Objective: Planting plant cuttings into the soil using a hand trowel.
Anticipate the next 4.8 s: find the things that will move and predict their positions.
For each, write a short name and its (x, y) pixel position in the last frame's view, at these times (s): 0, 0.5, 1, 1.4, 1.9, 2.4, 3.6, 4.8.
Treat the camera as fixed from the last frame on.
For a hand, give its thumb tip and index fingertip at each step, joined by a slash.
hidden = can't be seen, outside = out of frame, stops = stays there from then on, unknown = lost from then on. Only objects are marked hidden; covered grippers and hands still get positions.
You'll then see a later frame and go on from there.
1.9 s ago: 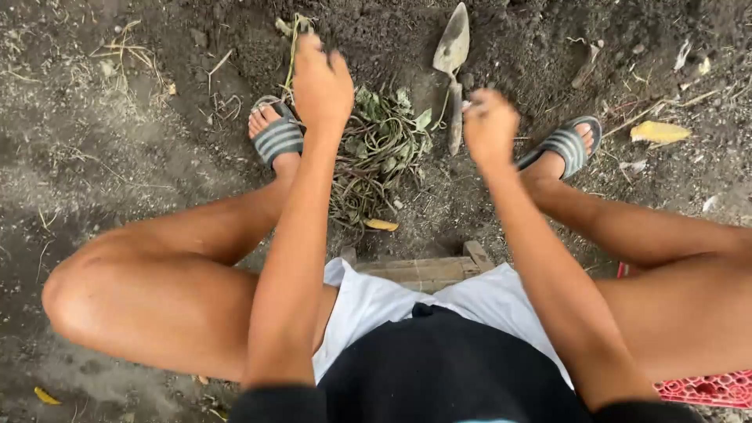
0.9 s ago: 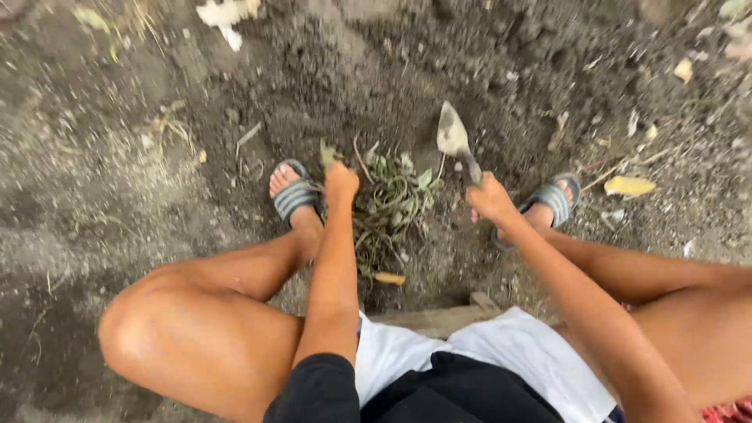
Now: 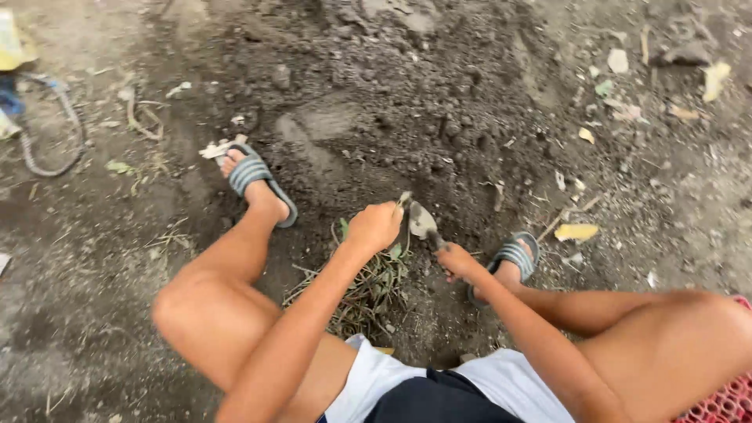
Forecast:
metal hand trowel: (427, 228) (460, 232) (469, 216) (465, 211) stops
thin cutting with small wilted leaves: (402, 203) (400, 212) (382, 198) (382, 198) hidden hidden hidden hidden
plant cutting with broad green leaf: hidden hidden hidden hidden (418, 207) (398, 222) (403, 229) (364, 201)
left hand: (398, 209)/(392, 227) (381, 191)/(391, 202) (401, 236)/(404, 216) (398, 223)/(401, 221) (423, 189)/(426, 192) (400, 206)/(398, 211) (414, 231)/(409, 235) (370, 194)/(365, 187)
right hand: (439, 257)/(441, 254) (472, 266)/(480, 247) (477, 254)/(489, 246) (473, 250)/(483, 239) stops

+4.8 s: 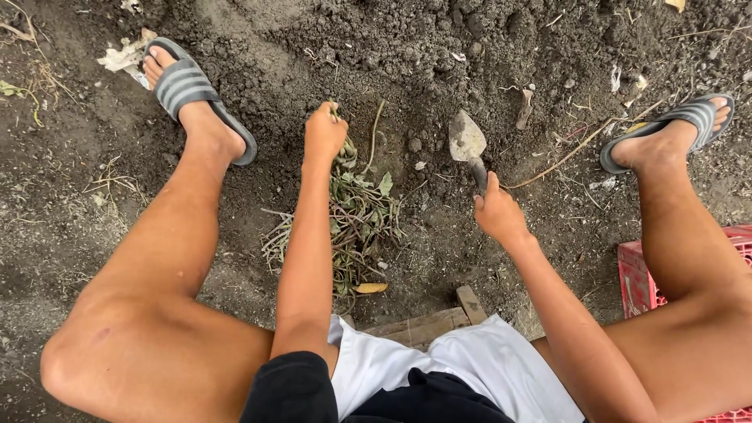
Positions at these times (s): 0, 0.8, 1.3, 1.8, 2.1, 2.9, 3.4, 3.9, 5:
metal hand trowel: (471, 149) (470, 148) (470, 150) (502, 131) (506, 124) (598, 84) (622, 37) (638, 38) (618, 27)
plant cutting with broad green leaf: (338, 132) (321, 122) (386, 127) (381, 129) (365, 127) (323, 187) (416, 19) (546, 1) outside
left hand: (345, 123)/(338, 109) (323, 115)/(326, 130) (380, 154)/(382, 150) (373, 165)/(361, 149) (376, 165)/(362, 156) (365, 197)/(357, 195) (401, 59)/(392, 76) (541, 17)/(544, 17) outside
right hand: (473, 202)/(490, 178) (473, 201)/(488, 177) (474, 205)/(489, 182) (509, 187)/(517, 157) (504, 175)/(513, 143) (623, 118)/(625, 83) (628, 73)/(631, 48) (646, 85)/(645, 60) (622, 75)/(620, 49)

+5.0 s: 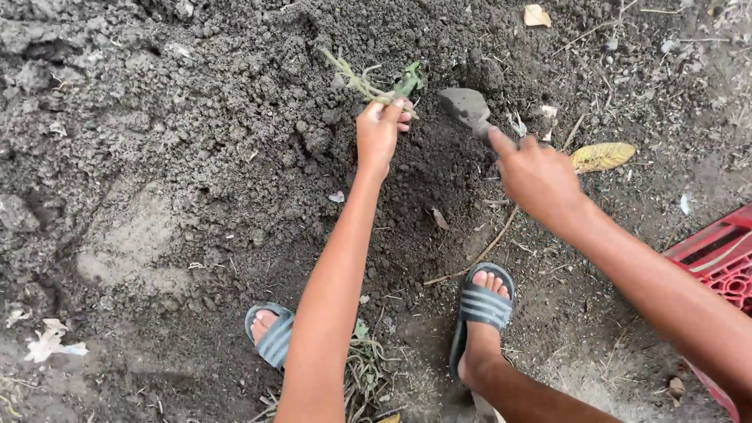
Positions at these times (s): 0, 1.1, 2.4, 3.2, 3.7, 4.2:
metal hand trowel: (475, 116) (470, 112) (466, 143) (511, 221) (496, 213) (477, 181)
plant cutting with broad green leaf: (383, 89) (394, 94) (388, 79) (444, 104) (445, 101) (439, 87)
left hand: (401, 101)/(401, 95) (411, 105)/(411, 98) (408, 87)/(409, 84) (433, 105)/(430, 96) (434, 110)/(431, 94) (445, 107)/(430, 116)
right hand: (506, 164)/(491, 134) (506, 145)/(489, 123) (520, 189)/(480, 160) (545, 289)/(545, 260) (520, 275)/(520, 243) (497, 238)/(496, 210)

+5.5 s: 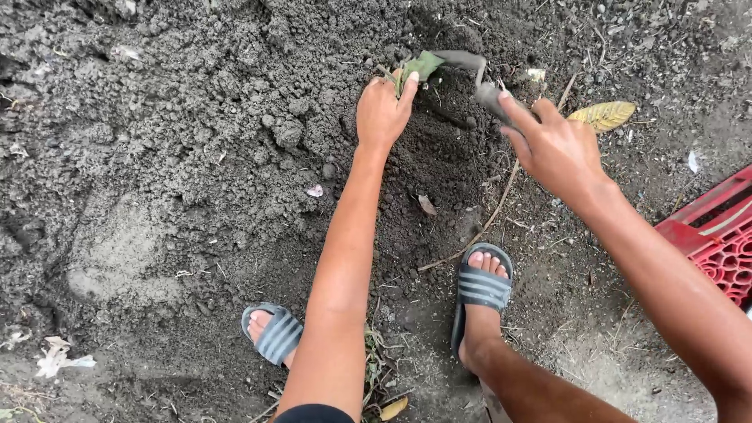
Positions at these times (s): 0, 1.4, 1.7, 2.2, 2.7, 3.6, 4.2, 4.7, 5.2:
metal hand trowel: (475, 74) (490, 62) (500, 80) (467, 111) (453, 126) (467, 111) (457, 116) (489, 106) (505, 53)
plant cutting with broad green leaf: (411, 72) (409, 62) (422, 85) (397, 48) (399, 44) (419, 52) (409, 66) (410, 71) (416, 66)
left hand: (413, 76)/(401, 109) (423, 92)/(410, 61) (404, 121)/(415, 75) (401, 59)/(401, 66) (406, 68)/(401, 68) (381, 67)/(401, 59) (398, 84)/(396, 68) (386, 87)/(392, 84) (420, 87)/(402, 64)
right hand: (505, 132)/(500, 96) (526, 130)/(525, 91) (512, 139)/(515, 105) (490, 171)/(488, 137) (493, 175)/(491, 148) (502, 169)/(502, 138) (481, 177)/(479, 149) (517, 177)/(522, 145) (518, 117)/(527, 84)

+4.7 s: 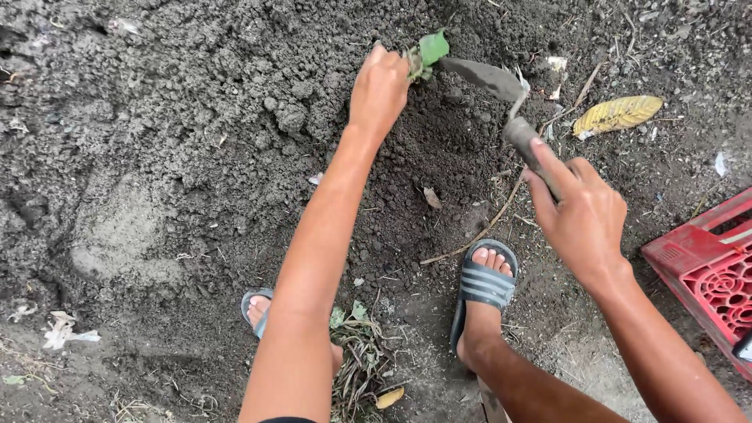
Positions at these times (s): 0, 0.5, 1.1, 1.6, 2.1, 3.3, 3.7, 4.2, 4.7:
metal hand trowel: (505, 96) (526, 39) (510, 52) (495, 98) (460, 138) (477, 37) (475, 43) (462, 93) (453, 121)
plant cutting with broad green leaf: (423, 55) (430, 49) (424, 46) (431, 45) (426, 43) (423, 64) (429, 61) (314, 59) (326, 55)
left hand: (398, 71)/(404, 68) (433, 73)/(415, 47) (413, 62)/(411, 43) (423, 67)/(429, 58) (433, 59)/(427, 57) (427, 80)/(413, 79) (421, 99)/(424, 61) (326, 60)/(324, 50) (347, 65)/(339, 48)
right hand: (530, 174)/(537, 140) (535, 110)/(548, 74) (523, 116)/(534, 83) (514, 167)/(519, 131) (478, 209)/(483, 174) (511, 101)/(509, 63) (527, 101)/(519, 64) (506, 152)/(496, 120) (475, 179)/(469, 146)

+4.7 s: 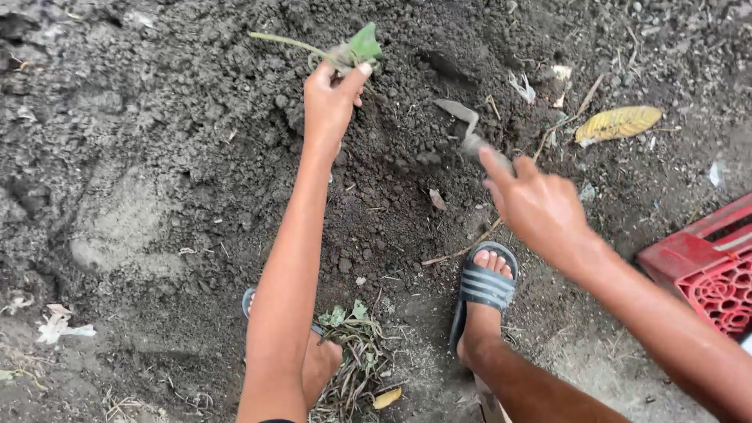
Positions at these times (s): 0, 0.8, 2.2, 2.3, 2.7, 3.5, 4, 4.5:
metal hand trowel: (468, 125) (469, 126) (473, 94) (480, 90) (459, 91) (477, 155) (470, 121) (524, 101)
plant cutting with broad green leaf: (345, 55) (404, 26) (385, 41) (382, 46) (381, 38) (420, 46) (425, 43) (427, 50)
left hand: (367, 66)/(358, 49) (411, 40)/(411, 46) (392, 55)/(399, 54) (390, 56)/(385, 48) (395, 50)/(397, 46) (420, 71)/(417, 71) (424, 68)/(417, 64) (422, 80)/(418, 74)
right hand: (488, 182)/(483, 149) (501, 187)/(486, 156) (513, 124)/(478, 122) (502, 127)/(480, 111) (502, 150)/(464, 112) (510, 217)/(502, 184) (492, 181)/(492, 150) (540, 178)/(552, 139)

